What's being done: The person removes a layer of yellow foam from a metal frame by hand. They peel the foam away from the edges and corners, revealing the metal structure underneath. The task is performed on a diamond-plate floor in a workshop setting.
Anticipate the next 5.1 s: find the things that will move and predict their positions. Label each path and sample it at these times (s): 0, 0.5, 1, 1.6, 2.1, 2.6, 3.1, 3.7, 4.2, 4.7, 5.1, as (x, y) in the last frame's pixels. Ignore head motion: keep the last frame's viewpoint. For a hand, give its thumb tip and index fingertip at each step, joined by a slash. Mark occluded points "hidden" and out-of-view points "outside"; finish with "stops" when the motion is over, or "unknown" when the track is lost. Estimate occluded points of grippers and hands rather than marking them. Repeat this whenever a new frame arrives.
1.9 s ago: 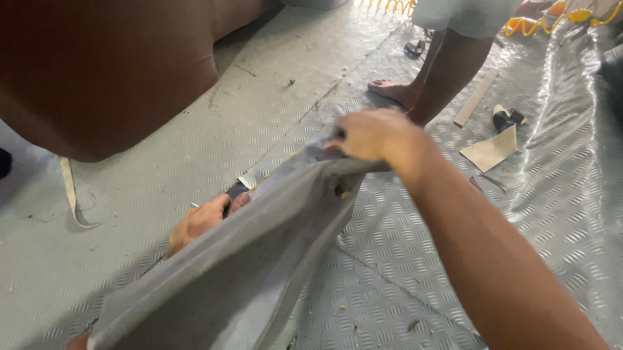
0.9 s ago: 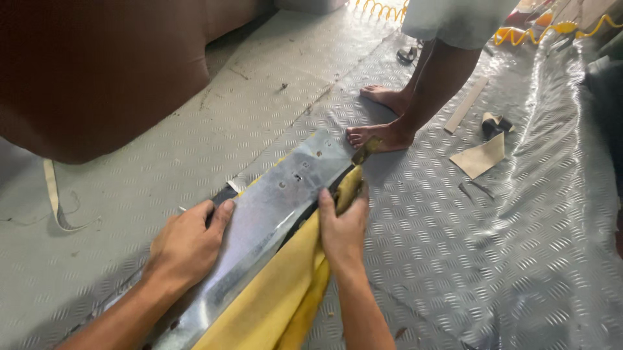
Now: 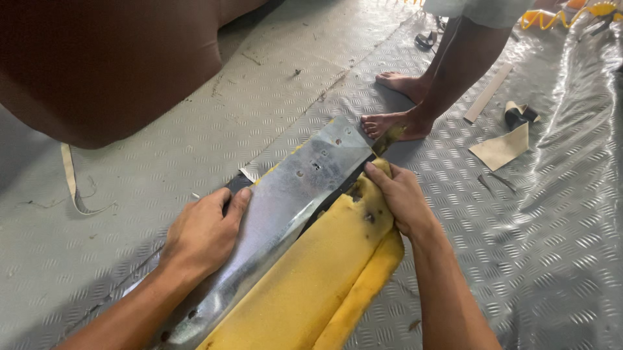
yellow foam sheet: (316, 272) (309, 275) (312, 272) (296, 273) (305, 274) (280, 293) (293, 289) (294, 280) (292, 283) (294, 283) (298, 282)
right hand: (369, 165)/(360, 171) (376, 171)/(367, 164) (380, 169)/(365, 178) (375, 178)/(365, 175) (353, 200)/(361, 177) (289, 279)/(295, 243) (307, 214)/(341, 198) (334, 207)/(333, 212) (344, 212)/(335, 213) (349, 209)/(335, 209) (353, 214)/(337, 210)

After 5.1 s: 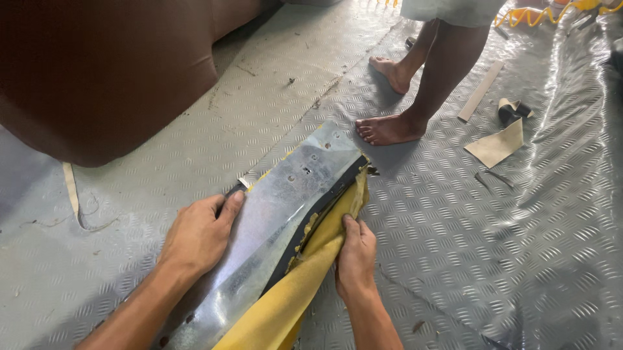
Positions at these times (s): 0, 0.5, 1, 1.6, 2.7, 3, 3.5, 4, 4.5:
metal frame: (262, 225) (262, 225) (263, 222) (261, 226) (249, 232) (247, 232) (249, 228) stops
yellow foam sheet: (297, 285) (300, 281) (298, 283) (295, 287) (294, 277) (300, 291) (294, 285) (271, 320) (281, 296)
left hand: (240, 194)/(229, 224) (242, 194)/(231, 220) (241, 192)/(230, 219) (240, 192)/(230, 217) (227, 189)/(222, 207) (224, 189)/(224, 210) (226, 187)/(224, 207) stops
right hand: (349, 216)/(333, 213) (361, 178)/(376, 164) (371, 187)/(377, 166) (351, 208)/(351, 197) (299, 343)/(279, 327) outside outside (274, 264)/(285, 253) (331, 167)/(346, 141)

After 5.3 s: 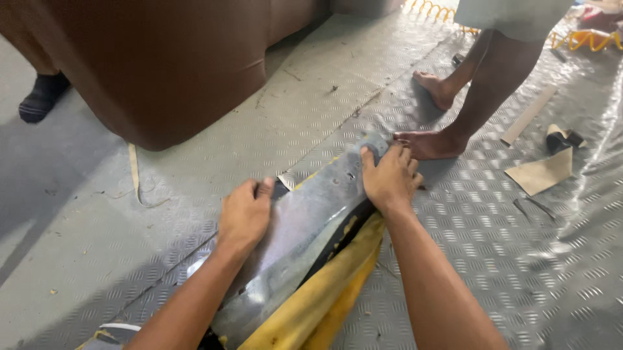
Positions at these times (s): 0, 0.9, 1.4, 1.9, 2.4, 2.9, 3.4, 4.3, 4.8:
left hand: (270, 178)/(262, 194) (274, 203)/(270, 200) (234, 209)/(235, 214) (244, 215)/(247, 219) (238, 182)/(240, 207) (279, 168)/(279, 177) (307, 172)/(304, 176) (315, 159)/(309, 167) (310, 145)/(299, 163)
right hand: (364, 151)/(393, 145) (317, 139)/(335, 133) (319, 140)/(336, 138) (319, 138)/(334, 137) (314, 136)/(333, 131) (317, 136)/(332, 135) (326, 128)/(337, 129) (348, 118)/(351, 110) (349, 117)/(353, 110)

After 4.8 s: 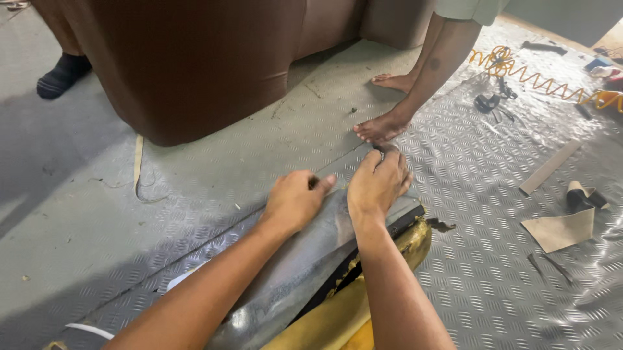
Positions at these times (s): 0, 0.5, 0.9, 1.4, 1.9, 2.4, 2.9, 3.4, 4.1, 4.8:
metal frame: (307, 251) (302, 251) (309, 247) (314, 263) (316, 259) (320, 259) (322, 254) (321, 257) (320, 256) (308, 253)
left hand: (332, 174)/(316, 190) (330, 198)/(312, 206) (320, 185)/(306, 199) (356, 188)/(344, 195) (369, 176)/(360, 179) (371, 180)/(355, 187) (363, 173)/(351, 184) (373, 181)/(362, 187) (371, 177)/(352, 187) (359, 192)/(349, 191)
right hand: (378, 151)/(382, 143) (375, 149)/(380, 144) (381, 147)/(393, 140) (399, 144)/(397, 155) (399, 145)/(394, 160) (400, 144)/(397, 158) (402, 141)/(394, 156) (400, 143)/(393, 160) (400, 143)/(393, 158) (398, 141)/(395, 155)

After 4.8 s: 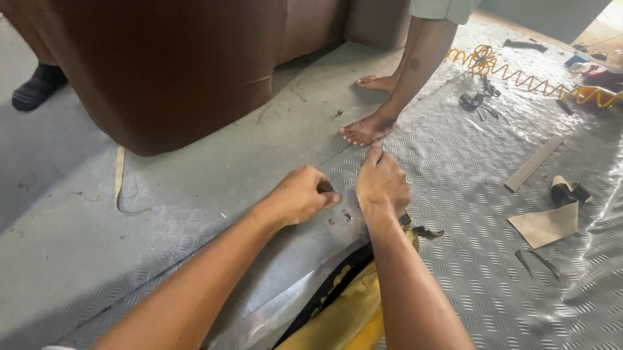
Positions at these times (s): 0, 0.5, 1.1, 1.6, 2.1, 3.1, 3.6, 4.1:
metal frame: (292, 264) (292, 263) (296, 266) (291, 264) (292, 260) (294, 268) (310, 270) (302, 268)
left hand: (340, 199)/(331, 199) (319, 171)/(313, 190) (321, 177)/(309, 193) (317, 208)/(311, 207) (319, 206)/(309, 206) (324, 196)/(314, 200) (356, 184)/(348, 183) (355, 179)/(339, 186)

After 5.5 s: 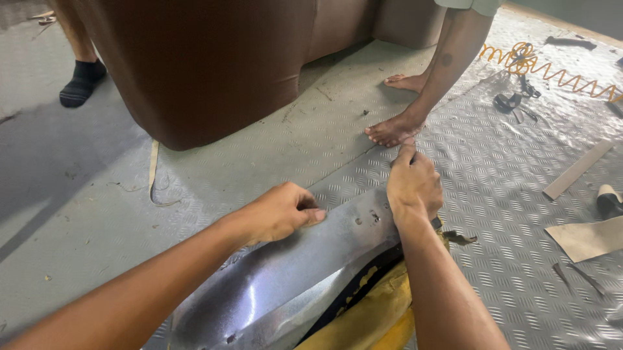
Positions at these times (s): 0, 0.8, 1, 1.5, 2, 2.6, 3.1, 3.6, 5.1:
metal frame: (307, 262) (315, 258) (313, 260) (315, 262) (310, 261) (313, 255) (310, 257) (311, 256) (370, 217)
left hand: (324, 215)/(318, 215) (352, 195)/(341, 195) (353, 200)/(340, 206) (333, 212)/(323, 220) (288, 240)/(272, 248) (335, 217)/(336, 212) (288, 242)/(280, 244) (264, 249)/(258, 255) (360, 187)/(347, 189)
right hand: (411, 139)/(397, 165) (396, 154)/(401, 163) stops

